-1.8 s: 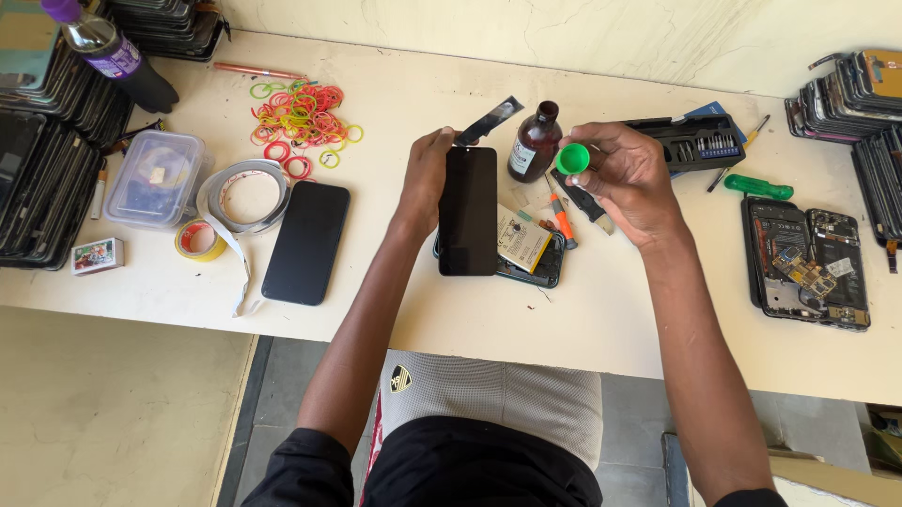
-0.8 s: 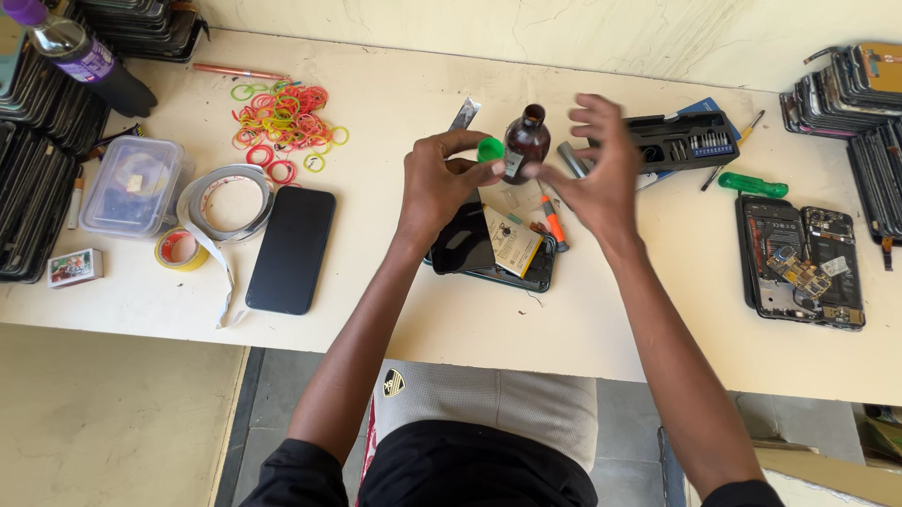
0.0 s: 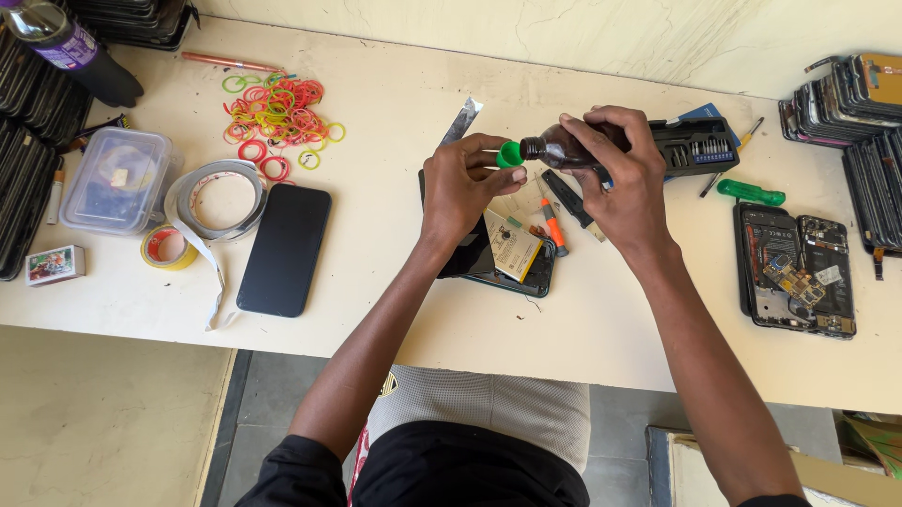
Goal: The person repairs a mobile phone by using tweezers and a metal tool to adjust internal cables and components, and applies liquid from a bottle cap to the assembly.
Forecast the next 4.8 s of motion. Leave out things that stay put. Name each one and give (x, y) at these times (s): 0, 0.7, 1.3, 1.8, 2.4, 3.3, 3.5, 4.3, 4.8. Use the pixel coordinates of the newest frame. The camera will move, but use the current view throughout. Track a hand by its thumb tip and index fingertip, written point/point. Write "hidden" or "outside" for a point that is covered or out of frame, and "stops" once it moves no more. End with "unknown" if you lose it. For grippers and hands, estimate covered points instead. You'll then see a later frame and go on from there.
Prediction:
green bottle cap: (510, 154) (498, 151) (484, 141) (491, 151) (527, 167) (557, 168) (589, 158) (557, 152) (527, 147)
brown bottle with white label: (575, 146) (567, 145) (528, 111) stops
black phone screen panel: (462, 242) (462, 242) (462, 242) (462, 242) (462, 242) (451, 213) (478, 222) (532, 240) (541, 244)
thin metal pry strip: (461, 123) (461, 123) (461, 123) (461, 123) (461, 123) (494, 122) (495, 104) (557, 145) (559, 141)
left hand: (519, 173)/(511, 146) (516, 172)/(508, 148) (508, 159)/(493, 138) (510, 172)/(504, 140) (458, 180)/(404, 152) (455, 153)/(451, 148) (482, 152)/(499, 147) (506, 149)/(543, 175) (501, 149)/(532, 177)
right hand: (571, 165)/(562, 119) (548, 175)/(562, 119) (511, 144)/(532, 100) (502, 169)/(513, 131) (525, 174)/(530, 148) (542, 184)/(549, 150) (572, 177)/(586, 139) (548, 187)/(561, 154) (542, 185)/(551, 149)

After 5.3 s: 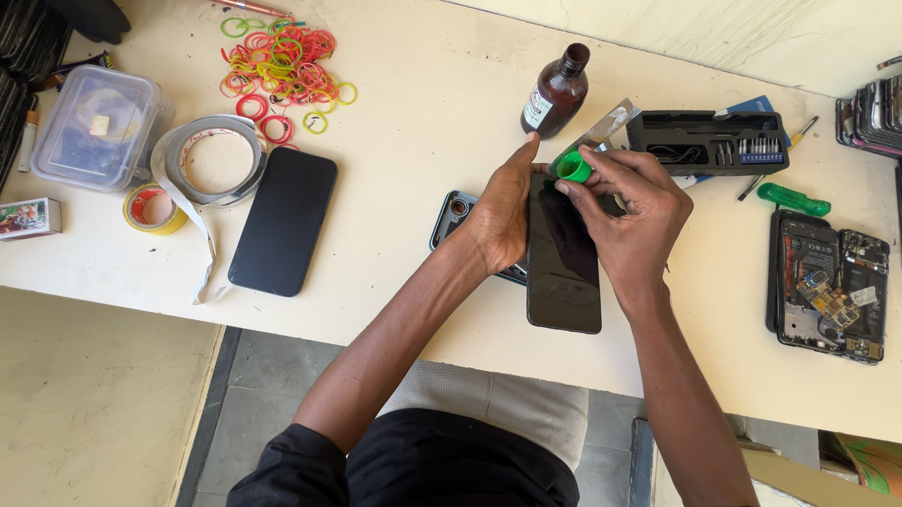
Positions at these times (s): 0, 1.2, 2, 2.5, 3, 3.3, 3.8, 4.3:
green bottle cap: (574, 168) (596, 147) (594, 183) (563, 178) stops
black phone screen panel: (564, 253) (550, 244) (523, 236) (508, 255) (508, 259) (502, 255) (569, 282) (588, 283)
thin metal pry strip: (596, 135) (578, 119) (546, 73) (537, 87) (534, 91) (526, 93) (642, 157) (684, 197)
phone back housing with battery: (459, 227) (459, 227) (459, 227) (459, 227) (432, 163) (412, 115) (446, 140) (446, 140)
left hand: (527, 137)/(561, 169) (540, 136)/(586, 169) (476, 81)/(495, 101) (466, 88)/(488, 106) (460, 97)/(486, 113) (458, 99)/(492, 120) (557, 149)/(589, 182) (578, 145)/(592, 201)
right hand: (564, 186)/(583, 146) (602, 162)/(619, 127) (575, 190)/(592, 159) (542, 298)/(549, 202) (488, 214)/(490, 179) (475, 192)/(474, 144) (645, 173)/(653, 133) (601, 193)/(611, 179)

